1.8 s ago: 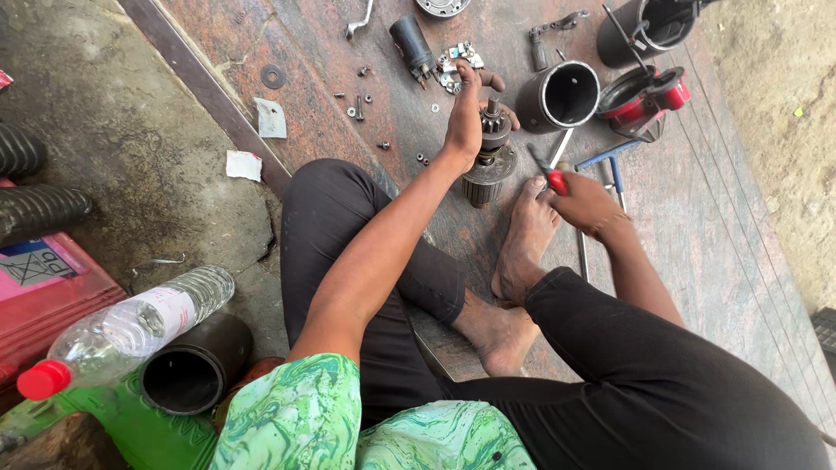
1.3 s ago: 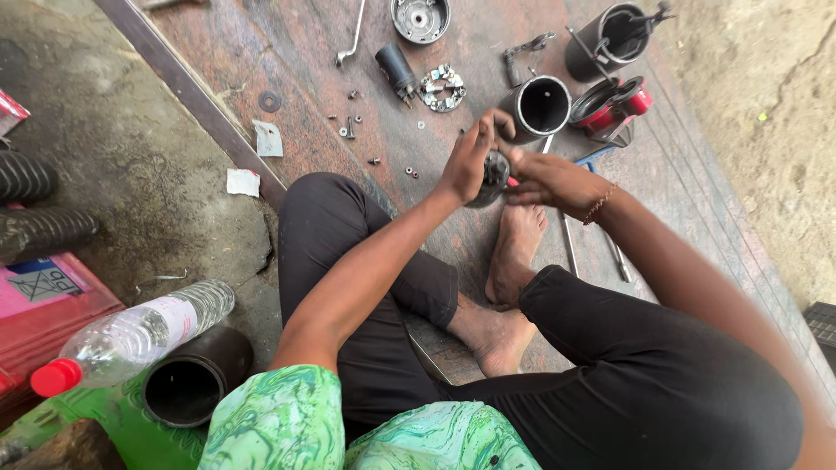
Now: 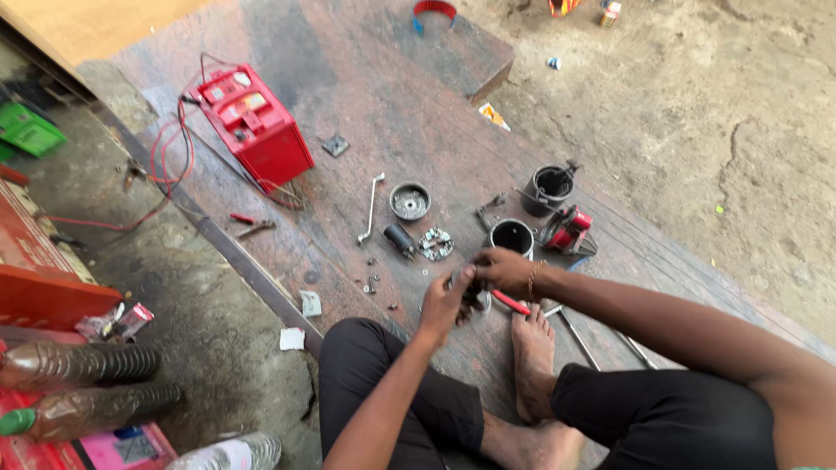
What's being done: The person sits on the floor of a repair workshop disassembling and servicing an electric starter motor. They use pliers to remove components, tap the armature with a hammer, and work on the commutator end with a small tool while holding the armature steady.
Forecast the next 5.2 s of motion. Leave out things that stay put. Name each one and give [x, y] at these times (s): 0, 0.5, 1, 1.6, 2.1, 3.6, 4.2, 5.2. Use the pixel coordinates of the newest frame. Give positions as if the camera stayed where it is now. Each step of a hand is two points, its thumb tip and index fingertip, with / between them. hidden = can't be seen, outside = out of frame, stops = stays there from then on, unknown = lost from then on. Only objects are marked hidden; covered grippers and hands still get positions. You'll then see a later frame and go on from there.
starter motor armature with copper windings: [473, 303] [469, 316] [470, 305] [469, 306] [481, 324] [478, 310] [478, 310] [474, 316]
dark pinion drive gear: [478, 281] [477, 295] [481, 258] [484, 235] [460, 212] stops
round silver bearing plate: [478, 298] [470, 306] [473, 298] [474, 303] [485, 322] [485, 295] [505, 204] [458, 242]
left hand: [468, 270]/[475, 282] [462, 309]/[473, 270] [483, 304]/[475, 285] [483, 309]/[470, 295] [491, 329]/[487, 293] [493, 331]/[469, 285] [491, 335]/[473, 297] [473, 300]/[474, 298]
right hand: [471, 271]/[474, 271] [473, 285]/[469, 287] [483, 245]/[483, 252] [472, 234]/[494, 238] [456, 201]/[454, 204] [491, 325]/[482, 275] [502, 222]/[504, 188] [509, 304]/[499, 289]

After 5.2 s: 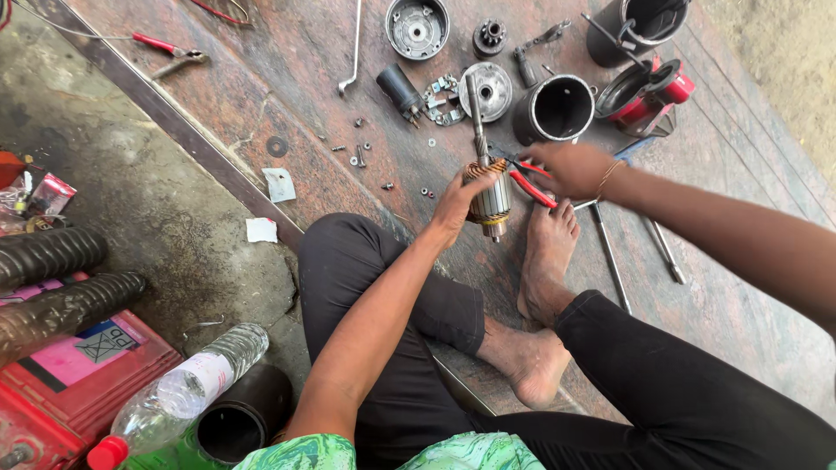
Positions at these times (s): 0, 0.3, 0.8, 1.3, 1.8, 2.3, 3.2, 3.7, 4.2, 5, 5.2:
starter motor armature with copper windings: [489, 193] [490, 196] [491, 197] [493, 199] [494, 202] [506, 198] [503, 175] [503, 176] [497, 175] [490, 169] [492, 170]
red-handled pliers: [521, 174] [516, 167] [571, 176] [700, 186] [683, 191] stops
black cylindrical motor housing: [555, 111] [555, 111] [555, 111] [555, 111] [553, 113] [525, 158] [491, 168] stops
left hand: [492, 177]/[491, 168] [485, 169]/[497, 188] [485, 170]/[499, 182] [494, 176]/[501, 194] [496, 180]/[501, 194] [513, 187]/[514, 190] [516, 185]/[500, 189] [508, 180]/[505, 180] [469, 146]/[459, 142] [504, 191]/[468, 134] [505, 196]/[470, 138]
right hand: [533, 179]/[525, 157] [522, 200]/[508, 183] [587, 202]/[587, 192] [693, 209]/[699, 200] [597, 127]/[610, 89] [537, 212]/[537, 193] [515, 232]/[531, 152] [513, 229]/[534, 154] [508, 227]/[529, 150] [494, 222]/[513, 135] [498, 226]/[512, 141]

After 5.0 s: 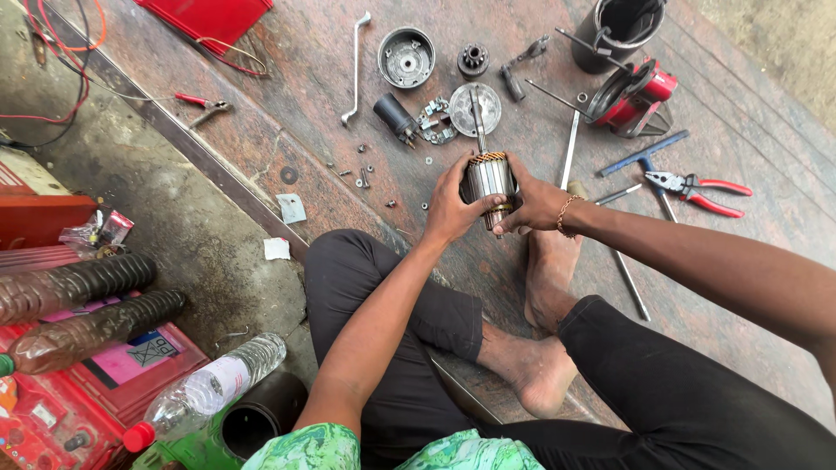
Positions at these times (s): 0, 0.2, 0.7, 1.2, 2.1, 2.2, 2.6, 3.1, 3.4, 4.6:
starter motor armature with copper windings: [490, 181] [491, 182] [490, 180] [488, 177] [487, 170] [487, 169] [496, 165] [508, 165] [509, 163] [498, 174]
left hand: [502, 201]/[467, 150] [504, 206]/[469, 154] [507, 202]/[470, 146] [502, 197]/[471, 147] [502, 193]/[471, 143] [503, 191]/[471, 144] [512, 186]/[485, 135] [526, 186]/[489, 129] [536, 186]/[497, 125] [492, 190]/[468, 172]
right hand: [498, 232]/[512, 148] [502, 236]/[511, 153] [498, 229]/[510, 148] [492, 228]/[508, 147] [498, 205]/[500, 141] [502, 202]/[503, 145] [510, 193]/[518, 131] [531, 194]/[545, 140] [542, 192]/[532, 150] [538, 240]/[521, 221]

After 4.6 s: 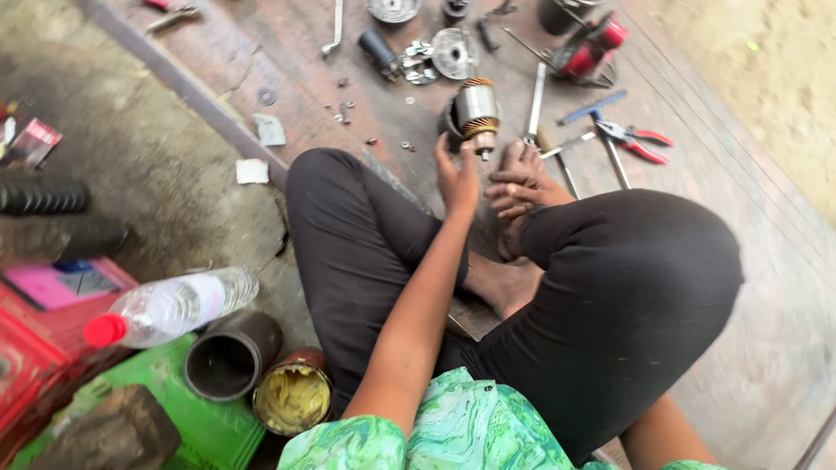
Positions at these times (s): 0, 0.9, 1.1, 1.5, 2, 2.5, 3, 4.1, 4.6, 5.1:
starter motor armature with copper windings: [477, 107] [477, 107] [480, 115] [476, 117] [478, 115] [494, 87] stops
thin red hacksaw blade: hidden hidden hidden hidden hidden [529, 192] [525, 191] [511, 151] [509, 147] [506, 143]
left hand: [469, 134]/[444, 121] [451, 121]/[436, 96] [465, 130]/[446, 97] [469, 132]/[444, 100] [470, 204]/[488, 120] [493, 152]/[506, 87] [495, 142]/[503, 87] [500, 110]/[487, 64] [503, 106]/[490, 62] [501, 99]/[488, 61]
right hand: [507, 185]/[489, 173] [591, 211]/[622, 192] [602, 158]/[616, 144] [611, 108]/[605, 99] [641, 113]/[648, 114] [533, 205]/[539, 194] [530, 143]/[511, 133] [506, 156]/[514, 164] [507, 153]/[515, 161] [502, 149]/[510, 158]

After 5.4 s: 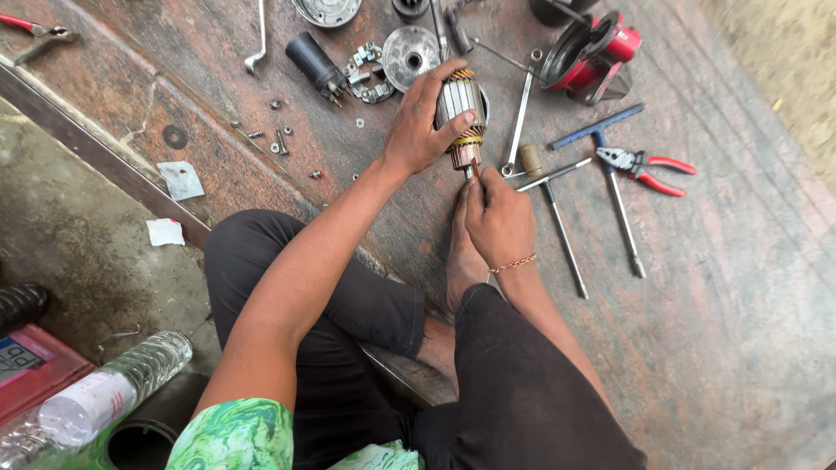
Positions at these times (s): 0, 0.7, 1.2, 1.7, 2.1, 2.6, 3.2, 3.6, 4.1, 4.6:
starter motor armature with copper windings: [460, 107] [471, 111] [470, 112] [471, 114] [474, 114] [479, 112] [481, 113] [481, 113] [479, 109] [476, 105]
thin red hacksaw blade: [475, 170] [494, 176] [494, 179] [491, 183] [493, 177] [496, 169] [503, 183] [503, 179] [500, 172] [502, 170]
left hand: [473, 118]/[459, 61] [491, 123]/[474, 67] [491, 125]/[474, 70] [494, 123]/[477, 71] [498, 123]/[480, 71] [502, 123]/[482, 68] [504, 123]/[484, 66] [504, 123]/[483, 67] [499, 119]/[480, 69] [498, 117]/[480, 66]
right hand: [471, 180]/[479, 188] [490, 191]/[505, 201] [493, 194]/[503, 200] [490, 199]/[505, 210] [491, 193]/[508, 202] [490, 183]/[505, 187] [500, 194]/[517, 200] [499, 191]/[515, 197] [495, 183]/[510, 183] [493, 180]/[508, 170]

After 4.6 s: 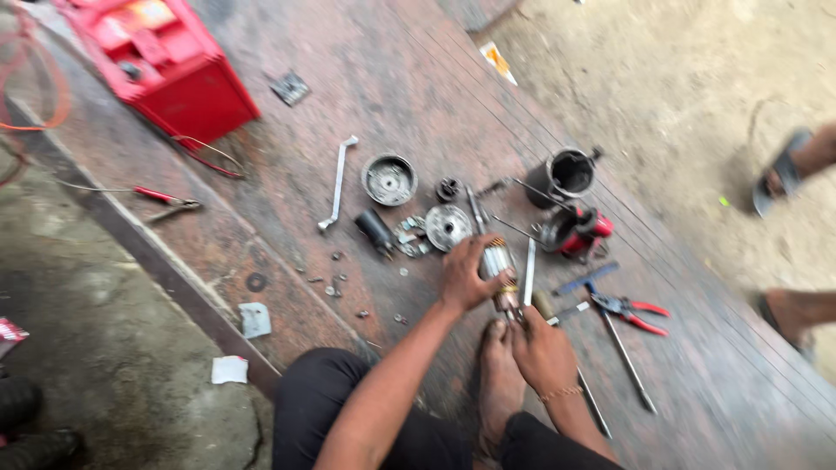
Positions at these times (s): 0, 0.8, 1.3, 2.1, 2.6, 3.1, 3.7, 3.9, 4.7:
right hand: [511, 323]/[521, 315] [501, 307]/[509, 291] [510, 319]/[521, 318] [520, 335]/[531, 337] [518, 335]/[533, 342] [520, 331]/[536, 339] [516, 324]/[529, 328] [507, 316]/[513, 309] [487, 322]/[517, 303]

